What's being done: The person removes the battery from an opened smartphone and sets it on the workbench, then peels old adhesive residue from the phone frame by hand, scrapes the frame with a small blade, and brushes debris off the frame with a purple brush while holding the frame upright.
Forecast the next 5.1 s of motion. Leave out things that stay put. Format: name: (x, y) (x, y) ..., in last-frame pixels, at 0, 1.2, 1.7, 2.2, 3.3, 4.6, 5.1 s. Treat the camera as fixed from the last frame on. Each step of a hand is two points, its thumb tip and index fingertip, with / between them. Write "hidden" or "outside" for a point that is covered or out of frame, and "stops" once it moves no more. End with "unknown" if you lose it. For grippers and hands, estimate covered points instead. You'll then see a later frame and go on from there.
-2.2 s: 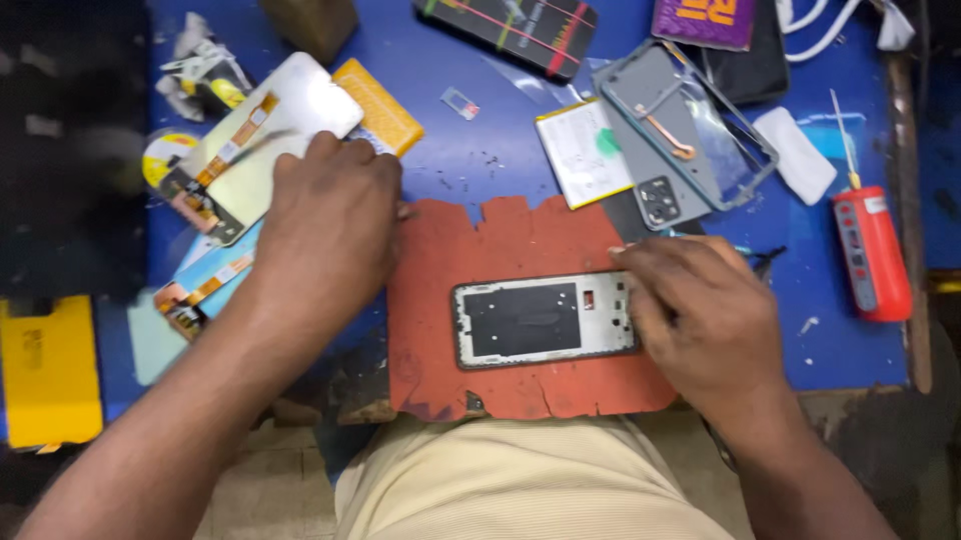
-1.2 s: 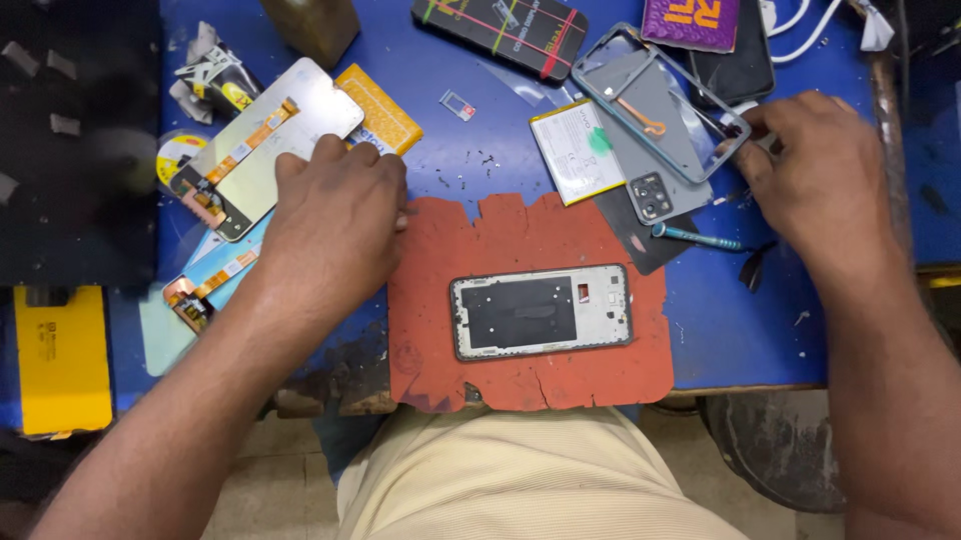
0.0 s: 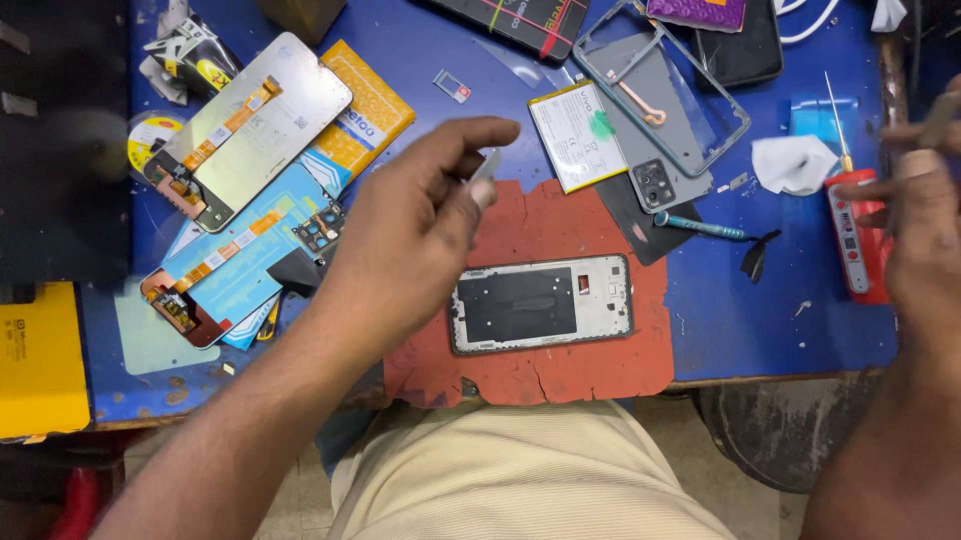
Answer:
phone frame with black centre panel: (541, 305) (541, 305) (541, 305) (541, 305) (541, 305) (525, 322) (546, 310)
small metal blade: (485, 166) (544, 288) (534, 297) (545, 313) hidden (544, 305) (421, 323)
metal tweezers: (931, 132) (546, 269) (535, 286) (531, 299) (723, 289) (724, 276) hidden
left hand: (486, 188)/(507, 138) (541, 306)/(549, 298) (533, 316)/(539, 309) (534, 321)/(533, 321) (659, 440)/(651, 382) (431, 380)/(412, 267) (405, 367)/(373, 253)
right hand: (917, 165)/(899, 146) (576, 302)/(551, 246) (562, 314)/(542, 263) (548, 321)/(537, 278) (722, 374)/(710, 369) (562, 324)/(550, 294) (442, 336)/(430, 312)

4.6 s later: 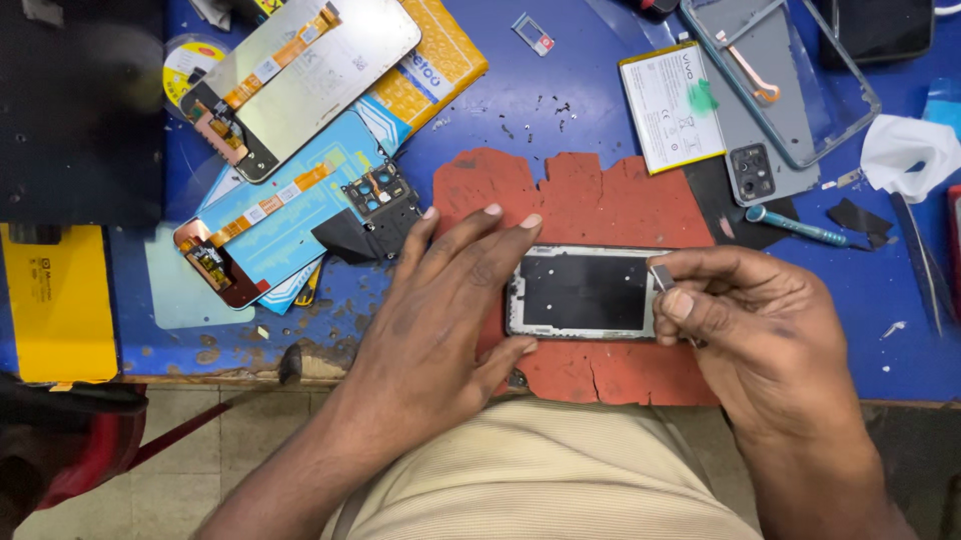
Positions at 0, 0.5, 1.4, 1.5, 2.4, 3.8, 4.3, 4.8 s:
small metal blade: (659, 278) (520, 286) (499, 286) (498, 284) (497, 294) (493, 319) (492, 318) (500, 293)
left hand: (528, 348)/(532, 220) (497, 332)/(489, 200) (486, 326)/(469, 198) (484, 329)/(467, 201) (483, 332)/(466, 205) (469, 338)/(472, 219) (463, 336)/(467, 214) (473, 331)/(470, 213)
right hand: (681, 301)/(667, 266) (541, 302)/(535, 274) (514, 297)/(514, 276) (513, 296)/(511, 275) (514, 303)/(515, 283) (507, 316)/(503, 302) (509, 319)/(506, 305) (520, 306)/(514, 284)

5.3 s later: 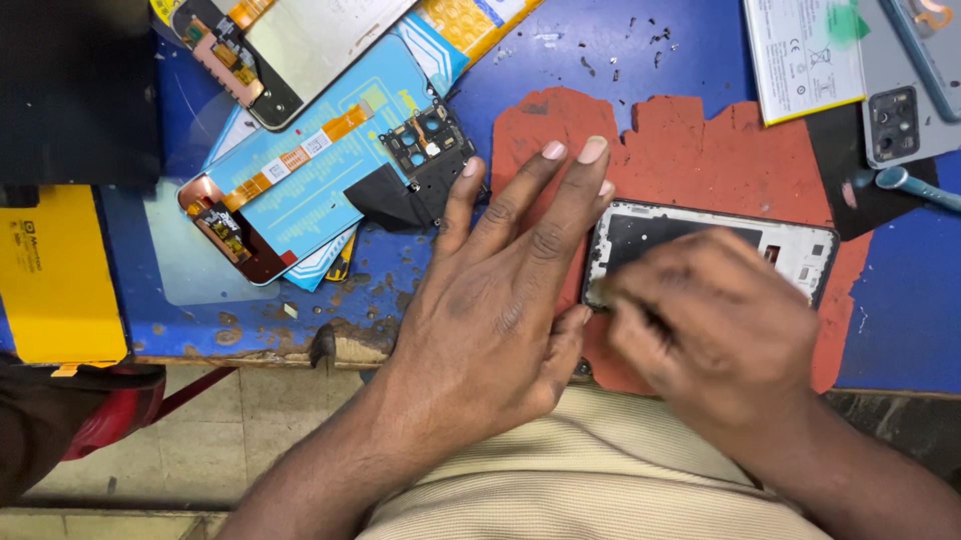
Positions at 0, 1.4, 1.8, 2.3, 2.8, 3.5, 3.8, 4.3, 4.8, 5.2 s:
phone frame with black centre panel: (710, 264) (701, 231) (696, 233) (695, 235) (696, 235) (699, 237) (698, 235) (698, 225) (699, 212) (702, 206)
small metal blade: (601, 293) (601, 185) (596, 187) (595, 199) (597, 209) (597, 217) (595, 218) (596, 202) stops
left hand: (571, 316)/(589, 169) (554, 313)/(595, 252) (546, 317)/(591, 249) (550, 312)/(591, 256) (551, 312)/(589, 256) (551, 314)/(588, 257) (552, 309)/(587, 257) (551, 300)/(583, 248) (551, 286)/(584, 233) (552, 284)/(586, 231)
right hand: (616, 298)/(622, 279) (620, 200)/(625, 173) (615, 202)/(622, 170) (614, 206)/(614, 177) (606, 215)/(614, 185) (609, 220)/(613, 191) (602, 229)/(609, 196) (613, 212)/(619, 186) (610, 201)/(616, 173) (607, 212)/(617, 185)

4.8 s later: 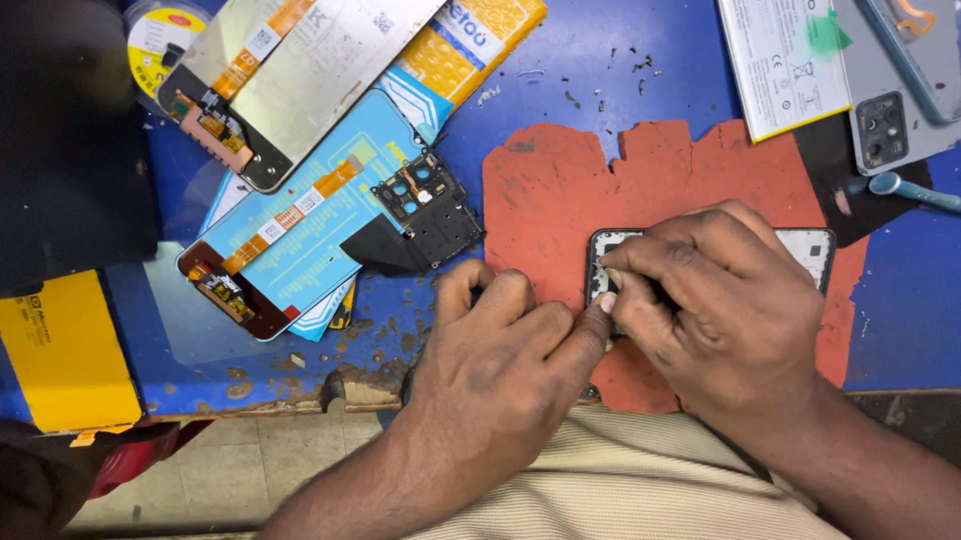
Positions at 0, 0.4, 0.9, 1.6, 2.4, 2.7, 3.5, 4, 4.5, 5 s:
phone frame with black centre panel: (709, 283) (711, 278) (714, 278) (725, 273) (731, 280) (731, 281) (735, 288) (737, 291) (741, 293) (764, 315)
small metal blade: (610, 273) (609, 276) (611, 278) (615, 284) (618, 289) (620, 293) (625, 298) (626, 309) (624, 330) (758, 291)
left hand: (572, 356)/(600, 304) (573, 354)/(601, 302) (577, 356)/(603, 310) (601, 350)/(584, 216) (605, 353)/(589, 221) (607, 355)/(590, 222) (611, 358)/(597, 232) (614, 360)/(602, 227) (615, 365)/(605, 225) (632, 377)/(654, 237)
right hand: (622, 272)/(627, 251) (620, 281)/(628, 261) (623, 283)/(631, 262) (629, 288)/(636, 270) (635, 300)/(644, 279) (629, 301)/(638, 276) (637, 304)/(647, 283) (634, 313)/(648, 294) (633, 337)/(639, 309) (775, 290)/(791, 274)

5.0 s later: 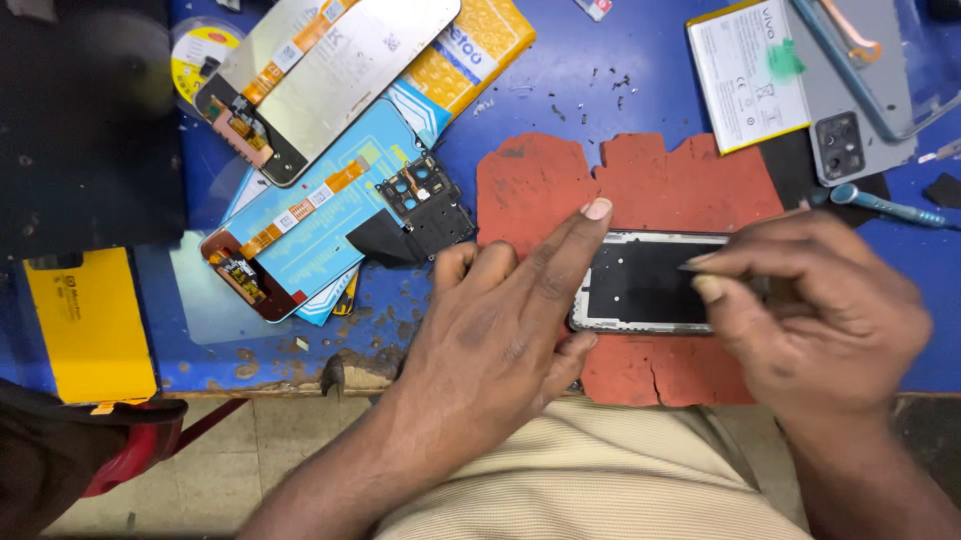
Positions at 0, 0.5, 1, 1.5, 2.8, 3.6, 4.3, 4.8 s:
phone frame with black centre panel: (683, 283) (640, 258) (643, 258) (636, 255) (638, 255) (638, 260) stops
small metal blade: (688, 268) (673, 261) (604, 244) (595, 243) (594, 251) (592, 268) (591, 274) (589, 290)
left hand: (580, 348)/(583, 210) (623, 393)/(580, 306) (586, 382)/(580, 311) (578, 378)/(572, 302) (579, 380)/(572, 304) (579, 387)/(574, 308) (583, 384)/(571, 307) (587, 389)/(565, 293)
right hand: (702, 268)/(715, 254) (700, 268)/(706, 243) (623, 246)/(621, 225) (613, 250)/(617, 235) (612, 259)/(616, 245) (608, 278)/(615, 264) (610, 286)/(616, 269) (612, 309)/(617, 290)

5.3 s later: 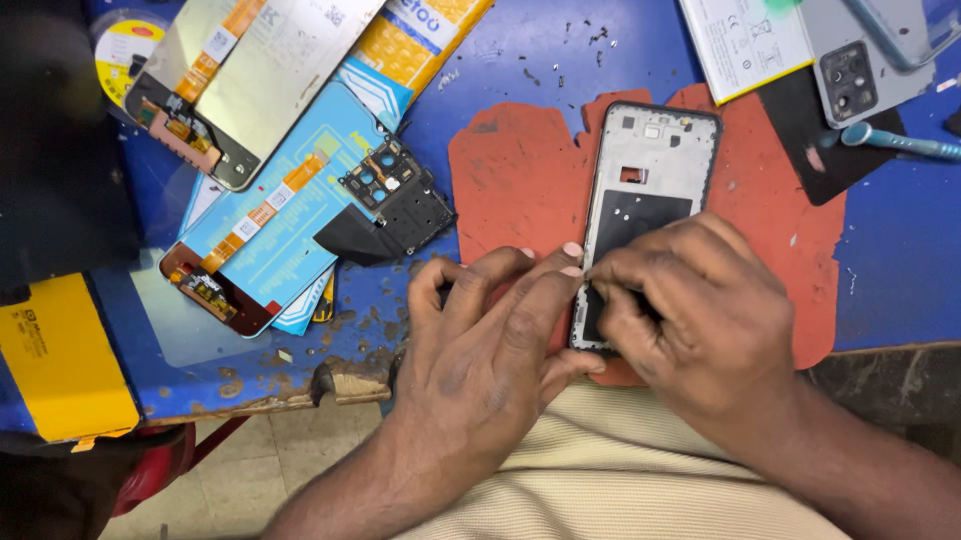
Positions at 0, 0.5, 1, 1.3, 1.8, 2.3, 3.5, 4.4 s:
phone frame with black centre panel: (643, 229) (646, 236) (652, 241) (651, 243) (651, 245) (652, 248) (655, 264) (657, 264)
small metal blade: (589, 279) (593, 274) (594, 299) (595, 296) (593, 311) (594, 312) (596, 324) (597, 338)
left hand: (598, 372)/(563, 265) (595, 371)/(564, 270) (585, 376)/(576, 272) (587, 375)/(575, 273) (583, 376)/(575, 274) (584, 381)/(578, 275) (584, 388)/(584, 287) (586, 384)/(584, 284)
right hand: (609, 290)/(613, 268) (615, 285)/(619, 265) (616, 308)/(619, 287) (617, 307)/(623, 289) (613, 319)/(618, 302) (613, 320)/(619, 304) (617, 335)/(622, 320) (613, 345)/(619, 331)

